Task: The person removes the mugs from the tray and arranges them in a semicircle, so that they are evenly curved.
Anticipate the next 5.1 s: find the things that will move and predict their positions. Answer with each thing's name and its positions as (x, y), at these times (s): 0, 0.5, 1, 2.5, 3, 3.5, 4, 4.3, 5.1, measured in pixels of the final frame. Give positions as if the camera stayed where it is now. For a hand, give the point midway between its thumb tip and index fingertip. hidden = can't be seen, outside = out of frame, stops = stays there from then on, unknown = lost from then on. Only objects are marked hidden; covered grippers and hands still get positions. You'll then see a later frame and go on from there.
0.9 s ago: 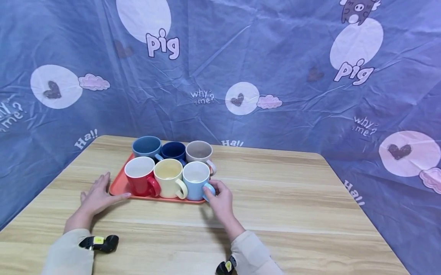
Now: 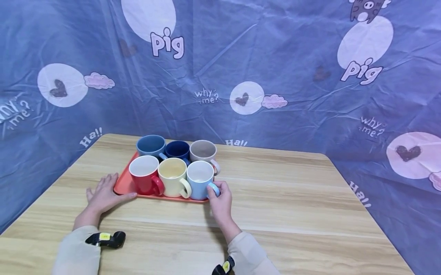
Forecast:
light blue mug: (201, 180) (201, 180) (203, 179) (245, 173) (270, 175) (291, 176) (302, 171) (305, 170) (308, 168)
right hand: (213, 187) (213, 187) (216, 186) (261, 182) (287, 184) (308, 184) (319, 179) (321, 176) (323, 174)

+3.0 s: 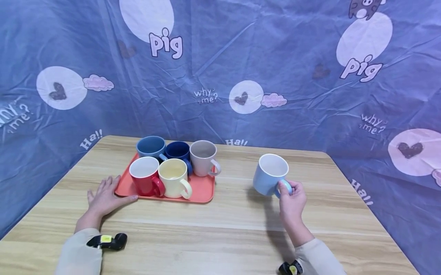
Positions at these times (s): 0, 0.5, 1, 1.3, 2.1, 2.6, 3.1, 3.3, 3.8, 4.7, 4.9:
light blue mug: (271, 174) (292, 174) (303, 170) (306, 168) (309, 167) (301, 166) (295, 163) (293, 162) (289, 159) (287, 156) (286, 156)
right hand: (288, 183) (309, 183) (320, 178) (322, 175) (324, 172) (316, 171) (309, 168) (307, 166) (302, 165) (298, 162) (299, 163)

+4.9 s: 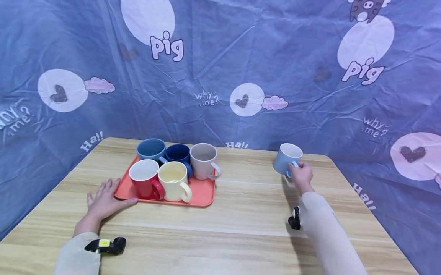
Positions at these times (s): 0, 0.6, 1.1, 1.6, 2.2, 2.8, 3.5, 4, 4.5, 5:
right hand: (300, 166) (308, 161) (291, 151) (242, 158) (198, 178) (183, 188) (181, 188) (183, 190) (188, 189) (195, 191)

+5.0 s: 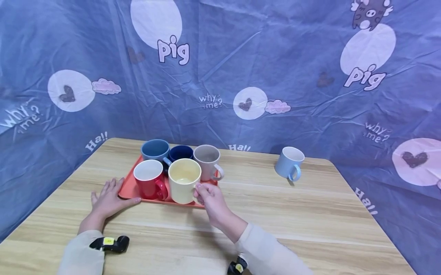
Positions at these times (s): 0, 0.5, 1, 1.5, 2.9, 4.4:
pale yellow mug: (185, 180) (200, 176) (222, 170) (248, 165) (272, 168) (270, 164)
right hand: (199, 191) (216, 188) (241, 181) (265, 176) (284, 173) (282, 169)

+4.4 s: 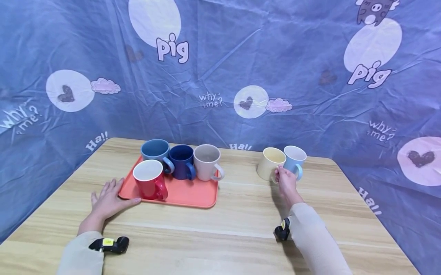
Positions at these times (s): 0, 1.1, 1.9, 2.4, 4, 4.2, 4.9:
right hand: (283, 169) (283, 168) (284, 169) (288, 166) (228, 165) (224, 167) (219, 168)

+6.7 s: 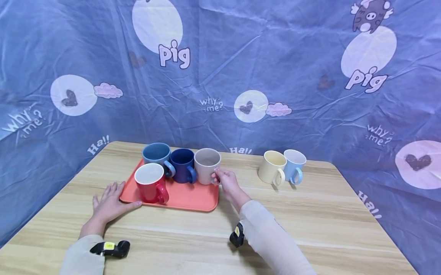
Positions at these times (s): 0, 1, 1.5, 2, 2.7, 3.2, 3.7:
gray mug: (207, 167) (216, 162) (232, 160) (242, 165) (250, 171) (254, 173) (256, 172)
right hand: (217, 172) (228, 168) (245, 167) (256, 172) (264, 180) (268, 181) (269, 180)

